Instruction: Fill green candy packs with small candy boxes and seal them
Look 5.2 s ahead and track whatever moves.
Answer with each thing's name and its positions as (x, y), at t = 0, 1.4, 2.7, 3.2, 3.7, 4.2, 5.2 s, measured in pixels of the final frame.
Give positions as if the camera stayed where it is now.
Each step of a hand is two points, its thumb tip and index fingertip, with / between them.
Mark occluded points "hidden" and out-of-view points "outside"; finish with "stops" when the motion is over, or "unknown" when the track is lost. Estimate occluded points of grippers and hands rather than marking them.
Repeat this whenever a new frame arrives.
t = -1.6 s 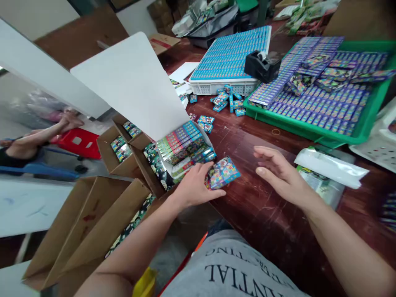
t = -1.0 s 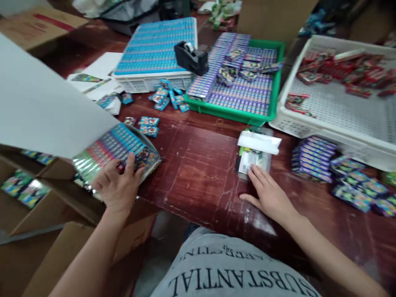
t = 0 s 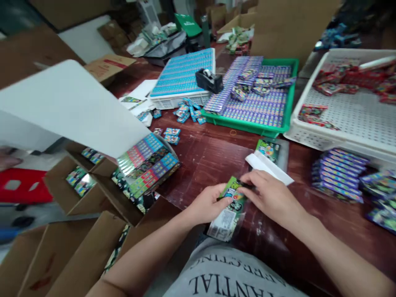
green candy pack: (227, 210) (226, 182) stops
small blue candy box: hidden hidden (301, 223) (314, 224) (308, 219) stops
small purple candy box: hidden (238, 87) (325, 229) (332, 232) (338, 232) stops
small red candy box: (312, 114) (312, 114) (312, 114) (312, 114) (322, 106) (334, 98) (366, 251)
right hand: (240, 189)/(241, 185) (239, 96)/(241, 89) (316, 240)/(324, 202) outside unknown

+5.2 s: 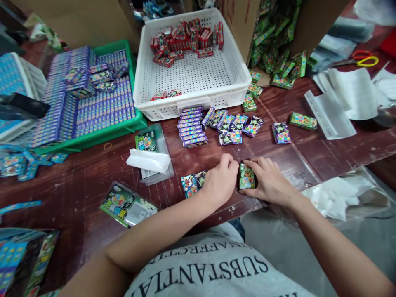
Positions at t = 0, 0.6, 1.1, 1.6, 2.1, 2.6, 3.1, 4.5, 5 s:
green candy pack: (128, 207) (130, 210) (150, 221) (163, 213) (169, 209) (171, 206) (177, 204) (179, 200) (178, 198)
small blue candy box: (189, 186) (189, 186) (183, 194) (189, 201) hidden hidden hidden hidden hidden
small purple candy box: (202, 179) (202, 179) (192, 193) (194, 199) (192, 199) (194, 197) hidden hidden hidden
small red candy box: (230, 175) (218, 179) (214, 184) (210, 188) (206, 193) (207, 192) (207, 197) (203, 192) hidden
small green candy box: (247, 176) (229, 177) (212, 177) (212, 177) (212, 177) (212, 177) (212, 177) (212, 187) (200, 178)
left hand: (233, 173)/(236, 169) (135, 232)/(156, 202) (151, 238)/(152, 204) (165, 228)/(162, 197) (171, 223)/(172, 193) (174, 221)/(174, 192) (180, 219)/(179, 189) (184, 215)/(184, 185) (181, 213)/(178, 183)
right hand: (242, 189)/(243, 163) (215, 201)/(213, 162) (186, 212)/(176, 187) (188, 217)/(179, 194) (204, 208)/(190, 187) (206, 204)/(192, 185) (204, 211)/(194, 187) (223, 197)/(207, 174) (210, 193)/(196, 171)

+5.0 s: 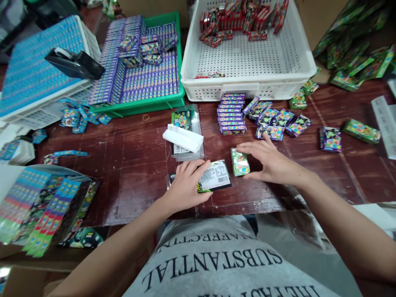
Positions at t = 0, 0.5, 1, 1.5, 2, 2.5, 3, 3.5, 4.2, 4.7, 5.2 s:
green candy pack: (203, 178) (199, 178) (197, 189) (202, 183) (201, 181) (195, 178) (195, 176) (195, 174) (192, 185) (205, 179) (200, 189)
folded white paper sheet: (183, 139) (183, 139) (183, 139) (183, 139) (183, 139) (180, 138) (180, 137) (175, 132) (180, 137) stops
small green candy box: (240, 162) (202, 150) hidden hidden hidden hidden hidden hidden hidden hidden hidden
left hand: (209, 191)/(211, 163) (208, 185)/(188, 152) (189, 168)/(190, 162) (199, 159)/(200, 159) (197, 162)/(199, 160) (194, 158)/(194, 156) (194, 158)/(193, 155) (192, 158)/(194, 154) (189, 167)/(190, 152) (194, 193)/(190, 183) (197, 194)/(190, 159)
right hand: (242, 180)/(233, 154) (216, 173)/(211, 146) (212, 169)/(210, 159) (214, 162)/(214, 160) (213, 152)/(211, 156) (173, 128)/(173, 122) (169, 126)/(172, 129) (196, 151)/(188, 138) (211, 168)/(213, 135) (222, 164)/(241, 136) (213, 173)/(227, 137)

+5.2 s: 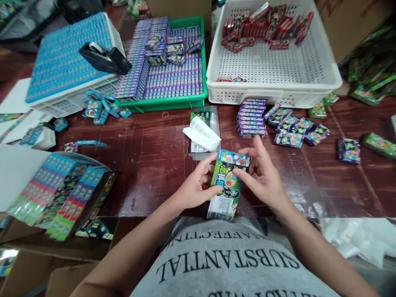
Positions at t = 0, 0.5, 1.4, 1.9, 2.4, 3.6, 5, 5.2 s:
green candy pack: (226, 186) (222, 194) (222, 195) (226, 196) (172, 199) (70, 193) (68, 198) (68, 198)
left hand: (221, 190)/(216, 156) (211, 169)/(213, 169) (207, 175)/(206, 170) (209, 174)/(209, 172) (93, 249)/(156, 203) (89, 194)/(35, 189) (200, 143)/(188, 131) (185, 138)/(185, 132)
right hand: (239, 172)/(258, 138) (236, 176)/(248, 152) (231, 167)/(228, 150) (216, 174)/(218, 163) (125, 187)/(114, 188) (203, 123)/(200, 112) (201, 136)/(201, 120) (200, 129)/(202, 112)

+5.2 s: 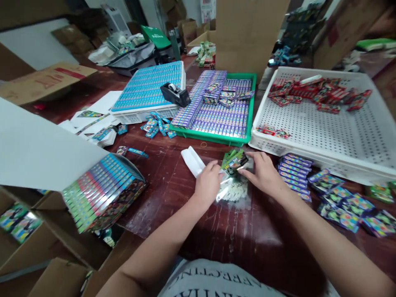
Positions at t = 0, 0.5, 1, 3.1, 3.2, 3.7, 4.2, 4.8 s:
green candy pack: (230, 172) (217, 189) (200, 215) (200, 188) stops
small blue candy box: hidden hidden hidden hidden hidden (244, 233) (252, 234) (267, 242)
small purple candy box: hidden hidden hidden hidden hidden (229, 106) (283, 250) (307, 257)
small purple candy box: hidden hidden hidden (223, 109) (222, 121) (227, 126) stops
left hand: (223, 174)/(224, 168) (210, 205)/(219, 195) (199, 219)/(201, 203) (240, 199)/(239, 197) (246, 207)/(246, 200) (245, 254)/(253, 226) (251, 246)/(255, 211) (275, 258)/(269, 222)
right hand: (241, 170)/(246, 154) (225, 194)/(227, 175) (201, 201)/(203, 198) (222, 119)/(220, 99) (221, 130)/(218, 110) (228, 110)/(232, 105) (281, 258)/(289, 226) (295, 267)/(309, 234)

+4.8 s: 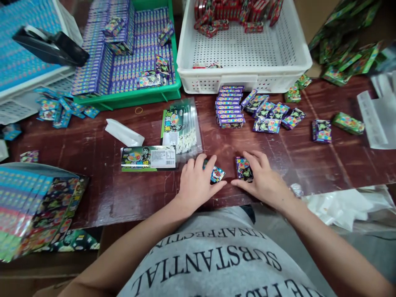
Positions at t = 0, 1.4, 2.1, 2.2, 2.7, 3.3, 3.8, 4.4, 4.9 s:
green candy pack: (148, 158) (148, 158) (196, 177) (197, 177) (198, 178) (206, 175) (209, 168) (219, 165) (216, 161)
small blue candy box: (215, 173) (223, 176) (232, 176) (232, 177) (230, 178) hidden hidden hidden hidden
small purple candy box: (244, 168) (238, 175) (246, 178) (247, 179) (243, 181) (243, 174) (260, 174) hidden hidden
left hand: (223, 181)/(214, 157) (202, 195)/(206, 151) (196, 190)/(205, 160) (198, 190)/(209, 163) (208, 191)/(217, 168) (214, 187)/(223, 165) (219, 179)/(231, 151) (236, 170)/(238, 141) (213, 50)/(207, 32)
right hand: (237, 180)/(244, 152) (231, 189)/(224, 158) (236, 190)/(234, 165) (237, 190)/(233, 169) (240, 196)/(233, 171) (247, 190)/(240, 164) (270, 191)/(257, 159) (257, 172)/(253, 153) (287, 97)/(293, 74)

